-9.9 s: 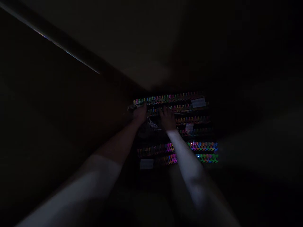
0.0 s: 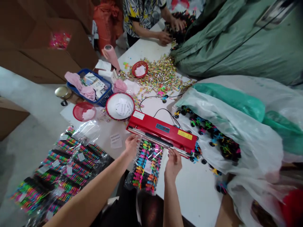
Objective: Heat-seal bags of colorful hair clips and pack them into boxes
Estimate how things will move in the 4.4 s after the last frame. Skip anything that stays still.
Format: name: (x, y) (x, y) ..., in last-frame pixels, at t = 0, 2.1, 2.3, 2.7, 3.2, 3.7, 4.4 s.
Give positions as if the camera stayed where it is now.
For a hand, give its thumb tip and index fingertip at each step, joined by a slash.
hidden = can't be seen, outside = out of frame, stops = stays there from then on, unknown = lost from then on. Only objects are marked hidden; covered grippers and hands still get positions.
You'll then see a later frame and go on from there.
clear bag of colorful hair clips: (146, 165) hidden hidden hidden (209, 197) stops
clear bag of colorful hair clips: (77, 187) (77, 187) (77, 187) (87, 186) (106, 184) (137, 175) (141, 175)
left hand: (138, 135)/(137, 133) outside outside unknown

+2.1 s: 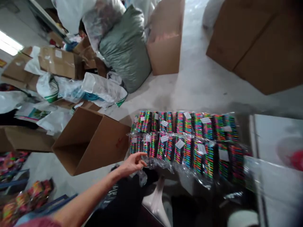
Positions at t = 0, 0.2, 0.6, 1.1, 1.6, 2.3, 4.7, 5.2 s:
clear bag of colorful hair clips: (150, 146) (150, 146) (162, 167) outside outside outside hidden hidden
clear bag of colorful hair clips: (204, 158) (204, 158) (204, 158) (204, 158) hidden hidden (213, 155) hidden
left hand: (144, 167)/(148, 156) (118, 163)/(121, 157) unknown

